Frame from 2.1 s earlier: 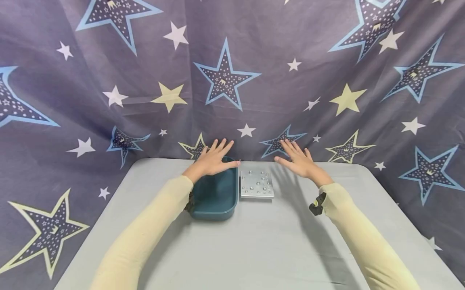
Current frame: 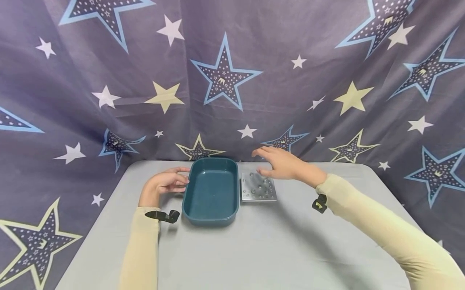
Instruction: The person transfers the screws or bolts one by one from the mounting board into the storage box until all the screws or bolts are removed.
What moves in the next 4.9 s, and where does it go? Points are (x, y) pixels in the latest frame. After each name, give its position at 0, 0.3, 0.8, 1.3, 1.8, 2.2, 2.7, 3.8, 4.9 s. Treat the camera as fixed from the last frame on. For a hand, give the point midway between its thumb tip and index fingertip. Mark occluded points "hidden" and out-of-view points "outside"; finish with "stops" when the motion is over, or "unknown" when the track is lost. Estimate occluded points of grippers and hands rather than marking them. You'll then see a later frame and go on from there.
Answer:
right hand: (249, 162) (249, 167) (243, 182) (244, 193) (245, 196) (245, 195) (244, 195) stops

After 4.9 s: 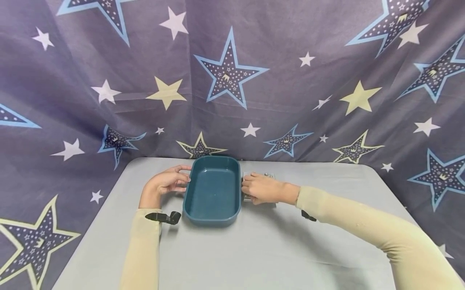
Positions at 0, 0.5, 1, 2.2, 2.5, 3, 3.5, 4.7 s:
right hand: (243, 194) (245, 194) (247, 195) (242, 189) (242, 189) (244, 189) (240, 177) (222, 155)

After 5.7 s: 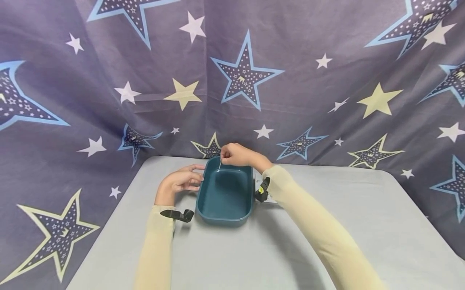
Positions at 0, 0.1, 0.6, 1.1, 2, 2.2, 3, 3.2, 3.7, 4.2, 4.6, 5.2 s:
small silver screw: (220, 166) (220, 167) (217, 173) (215, 176) (212, 181) stops
right hand: (217, 161) (217, 163) (214, 169) (212, 171) (208, 177) (208, 177) (209, 178) (208, 177) (209, 176) (218, 168) (230, 170) (255, 187)

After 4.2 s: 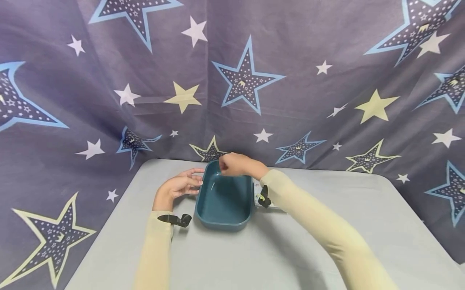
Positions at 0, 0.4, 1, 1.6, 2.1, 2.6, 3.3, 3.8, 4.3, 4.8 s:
right hand: (218, 172) (230, 173) (254, 191) (265, 197) stops

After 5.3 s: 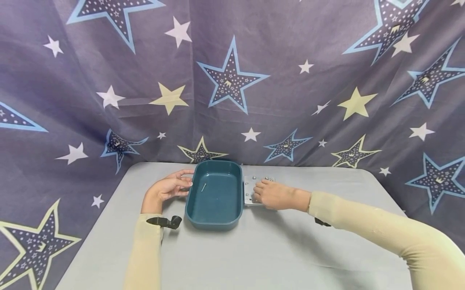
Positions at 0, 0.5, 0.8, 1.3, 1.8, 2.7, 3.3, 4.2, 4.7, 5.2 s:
small silver screw: (254, 197) (254, 197) (254, 197) (255, 197) (255, 196) (256, 193) (254, 181) (235, 164) (224, 166) (215, 169)
right hand: (255, 198) (254, 196) (256, 197) (256, 197) (256, 195) (257, 193) (253, 181) (232, 160) (221, 160) (213, 163)

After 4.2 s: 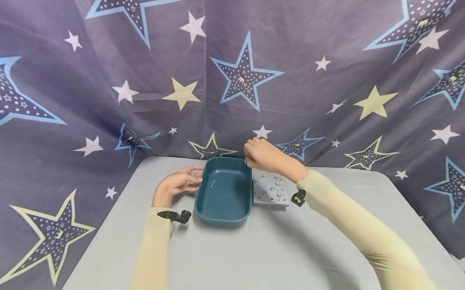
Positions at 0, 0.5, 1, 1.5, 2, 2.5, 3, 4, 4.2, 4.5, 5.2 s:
small silver screw: (246, 162) (234, 163) (225, 166) (220, 171) (217, 177) (216, 182) stops
right hand: (243, 158) (232, 157) (223, 160) (219, 164) (214, 171) (211, 175) (210, 179) stops

